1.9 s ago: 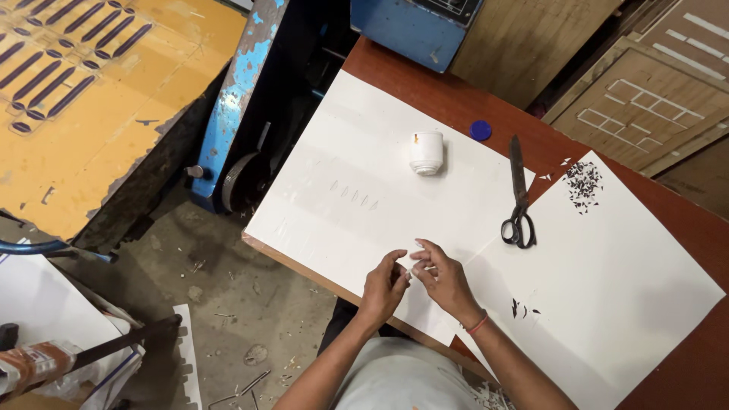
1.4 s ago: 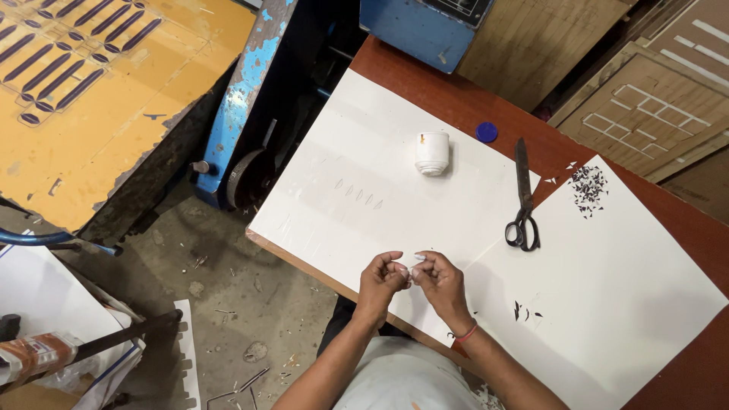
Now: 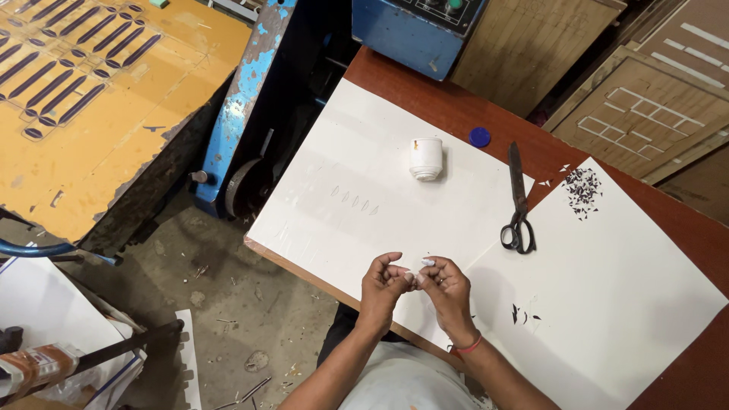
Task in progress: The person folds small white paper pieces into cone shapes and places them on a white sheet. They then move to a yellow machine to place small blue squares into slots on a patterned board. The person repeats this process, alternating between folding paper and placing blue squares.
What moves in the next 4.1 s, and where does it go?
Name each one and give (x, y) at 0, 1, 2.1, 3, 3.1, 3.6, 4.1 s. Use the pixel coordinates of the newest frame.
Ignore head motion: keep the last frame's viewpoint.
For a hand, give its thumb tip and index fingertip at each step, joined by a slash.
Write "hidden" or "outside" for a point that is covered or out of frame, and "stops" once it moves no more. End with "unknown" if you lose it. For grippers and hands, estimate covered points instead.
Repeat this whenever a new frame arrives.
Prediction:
small white folded paper piece: (415, 277) (387, 219) hidden (386, 219) stops
small white folded paper piece: hidden hidden hidden (471, 309) (473, 308) (493, 312) (459, 295)
left hand: (408, 275)/(401, 257) (365, 248)/(375, 225) (367, 282)/(378, 264) (470, 311)/(475, 302) (473, 310)/(477, 300) (489, 306)/(490, 307) (456, 288)/(460, 287)
right hand: (420, 276)/(421, 261) (396, 216)/(391, 203) (415, 266)/(414, 253) (506, 315)/(518, 297) (506, 315)/(518, 296) (497, 315)/(509, 302) (507, 312)/(516, 303)

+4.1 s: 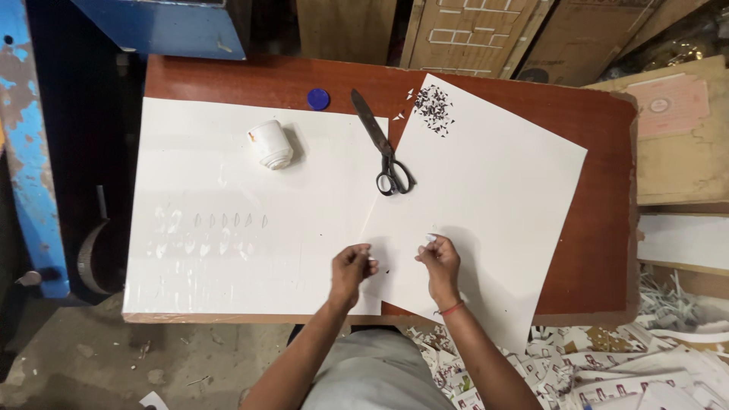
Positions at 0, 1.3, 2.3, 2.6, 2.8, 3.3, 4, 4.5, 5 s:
small white folded paper piece: (371, 257) (328, 274) (315, 272) (314, 275) (315, 275) (315, 273) (309, 266) (286, 223) (283, 217)
left hand: (365, 252)/(370, 249) (329, 272)/(330, 269) (311, 273)/(314, 273) (308, 276)/(311, 276) (309, 277)/(311, 277) (310, 274)/(313, 275) (300, 263)/(302, 266) (268, 260)/(271, 237) (275, 256)/(277, 233)
right hand: (421, 250)/(426, 238) (430, 246)/(428, 223) (321, 267)/(318, 254) (321, 273)/(317, 259) (322, 273)/(318, 259) (321, 272)/(318, 257) (314, 259)/(312, 245) (290, 214)/(283, 202) (291, 211)/(282, 196)

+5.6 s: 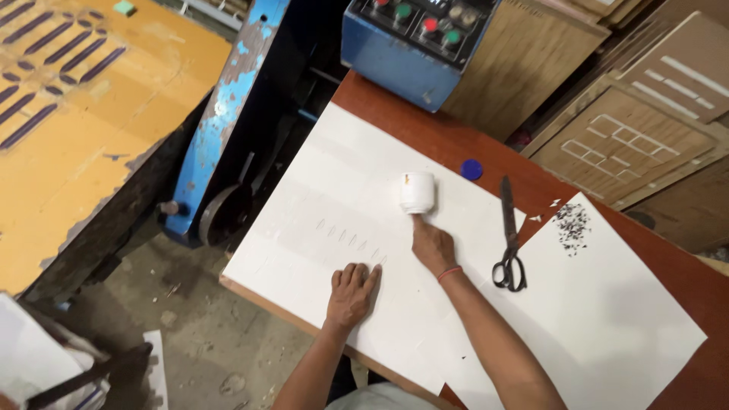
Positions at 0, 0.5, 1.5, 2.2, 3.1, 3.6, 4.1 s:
left hand: (364, 285)/(376, 265) (362, 284)/(376, 264) (365, 284)/(377, 264) (363, 283)/(372, 262) (358, 280)/(364, 258) (353, 279)/(360, 258) (348, 273)/(356, 252)
right hand: (419, 230)/(414, 212) (414, 227)/(416, 204) (405, 271)/(386, 256) (398, 268)/(378, 259) (389, 263)/(372, 254) (418, 236)/(413, 218) (425, 225)/(421, 213)

